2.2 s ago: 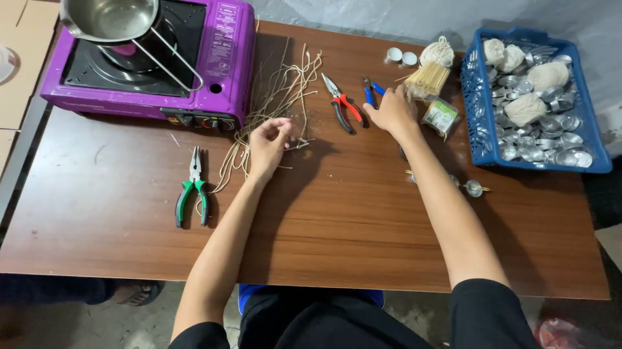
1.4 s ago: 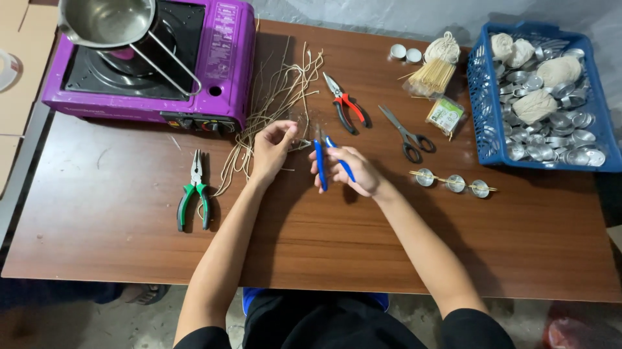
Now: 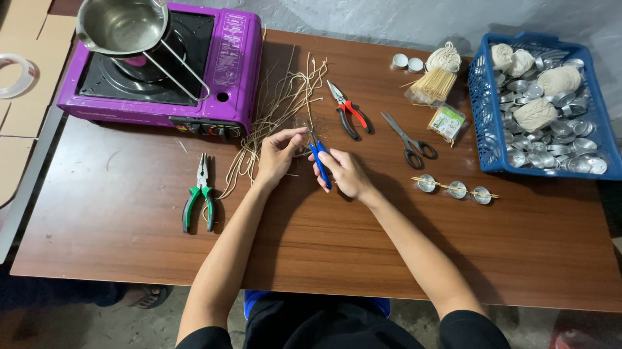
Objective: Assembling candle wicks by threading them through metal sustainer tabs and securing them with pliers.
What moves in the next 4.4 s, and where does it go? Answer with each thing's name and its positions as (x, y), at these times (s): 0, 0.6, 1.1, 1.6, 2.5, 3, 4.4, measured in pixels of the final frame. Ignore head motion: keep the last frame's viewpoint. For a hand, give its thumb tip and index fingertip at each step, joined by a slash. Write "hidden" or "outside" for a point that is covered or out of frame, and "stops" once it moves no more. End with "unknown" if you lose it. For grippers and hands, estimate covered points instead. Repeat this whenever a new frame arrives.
blue-handled wire cutters: (319, 157) (321, 154) (326, 151) (390, 94) (376, 101) stops
short piece of thin wire: (303, 133) (305, 133) (292, 125) hidden hidden hidden hidden
left hand: (302, 134)/(306, 127) (304, 134)/(308, 127) (283, 123)/(287, 120) (284, 121)/(286, 121) (274, 118)/(275, 119) (267, 120)/(269, 120) (338, 172)/(331, 157)
right hand: (317, 151)/(316, 170) (316, 149)/(317, 171) (337, 145)/(306, 154) (379, 108)/(392, 97) (296, 159)/(317, 109) (307, 103)/(310, 97) (355, 168)/(355, 167)

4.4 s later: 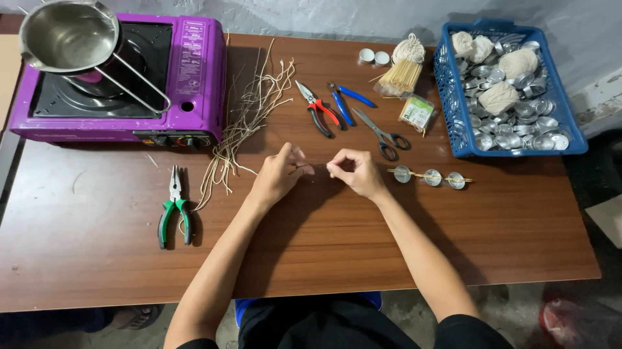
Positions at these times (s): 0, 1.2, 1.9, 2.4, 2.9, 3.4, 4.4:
left hand: (311, 172)/(303, 158) (303, 168)/(299, 165) (302, 168)/(298, 165) (302, 168)/(298, 164) (302, 167)/(297, 165) (301, 168)/(297, 165) (297, 169)/(291, 162)
right hand: (328, 167)/(327, 165) (332, 161)/(333, 154) (426, 132)/(432, 133) (422, 137)/(434, 140) (429, 142)/(430, 145) (426, 138)/(430, 137) (438, 152)/(435, 152)

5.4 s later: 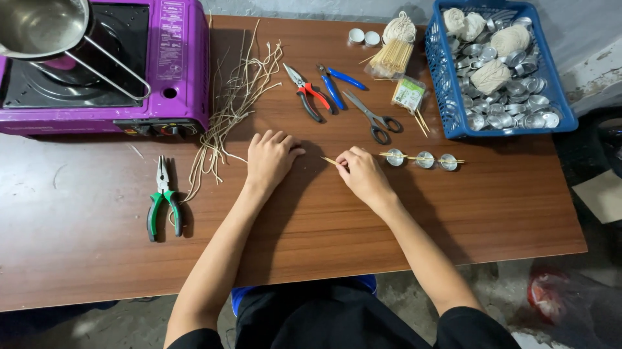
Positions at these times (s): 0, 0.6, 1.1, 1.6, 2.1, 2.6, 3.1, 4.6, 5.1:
pair of wooden toothpicks: (332, 162) (325, 157) stops
short piece of thin wire: hidden (317, 142) (320, 153) (323, 150) (323, 148) (320, 152) stops
left hand: (301, 152)/(293, 145) (307, 147)/(306, 142) (320, 160)/(320, 155) (315, 158)/(317, 152) (316, 155)/(319, 150) (319, 159)/(325, 151) (319, 159)/(321, 150) (319, 160)/(321, 153) (320, 160)/(319, 156)
right hand: (339, 166)/(339, 163) (328, 165)/(329, 162) (323, 163)/(322, 158) (323, 161)/(321, 154) (327, 156)/(324, 149) (330, 156)/(325, 148) (329, 158)/(324, 149) (325, 159)/(320, 153) (324, 160)/(320, 155)

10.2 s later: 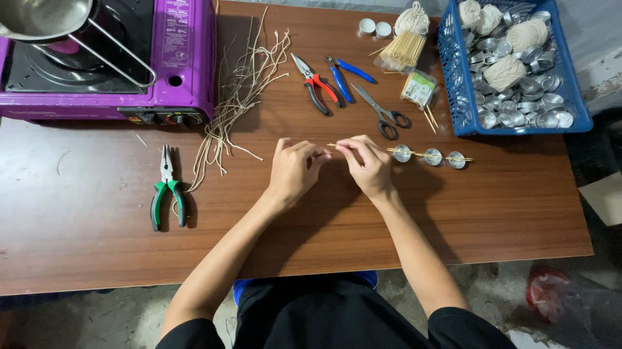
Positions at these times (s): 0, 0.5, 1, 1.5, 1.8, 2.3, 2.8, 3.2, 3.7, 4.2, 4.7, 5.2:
pair of wooden toothpicks: (334, 145) (328, 161) (341, 149) (341, 145) (333, 152) (326, 155) (326, 152) (322, 150) (328, 157) (322, 150) (323, 152) (330, 157)
short piece of thin wire: (330, 149) (321, 158) (329, 150) (337, 142) (333, 147) (326, 147) (327, 143) (331, 131) (330, 144) (325, 146) (332, 140) (339, 142)
left hand: (329, 158)/(325, 154) (320, 150)/(312, 149) (324, 156)/(322, 153) (329, 160)/(331, 148) (333, 155)/(335, 145) (332, 151)/(331, 146) (331, 147)/(331, 142) (324, 142)/(322, 141) (328, 150)/(328, 147) (320, 143)/(320, 141) (321, 144)/(321, 142) (327, 149)/(327, 146)
right hand: (338, 145)/(339, 143) (328, 161)/(329, 154) (334, 150)/(346, 142) (342, 144)/(352, 135) (333, 156)/(330, 146) (326, 156)/(323, 149) (326, 151)/(328, 147) (324, 149)/(327, 140) (333, 139)/(331, 137) (325, 154)/(337, 140) (325, 156)/(326, 155) (329, 160)/(333, 160)

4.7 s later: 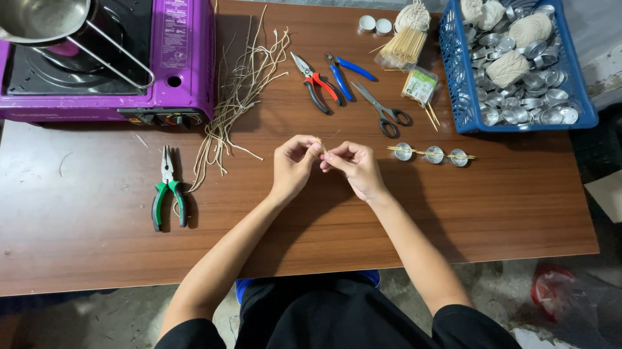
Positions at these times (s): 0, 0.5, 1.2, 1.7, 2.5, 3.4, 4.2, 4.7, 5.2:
short piece of thin wire: (331, 139) (339, 141) (321, 151) (324, 150) (321, 150) (316, 150) (327, 146) (317, 155) (322, 144)
left hand: (321, 143)/(321, 141) (326, 148)/(327, 145) (320, 150)/(322, 147) (322, 154)/(322, 148) (320, 153)/(320, 146) (321, 151)/(323, 140) (323, 154)/(321, 151) (309, 150)/(302, 152) (318, 151)/(316, 149)
right hand: (325, 155)/(326, 154) (329, 160)/(333, 159) (324, 157)/(326, 151) (324, 156)/(323, 152) (322, 156)/(323, 153) (325, 156)/(326, 146) (332, 147)/(329, 140) (333, 155)/(327, 157) (329, 148)/(327, 147)

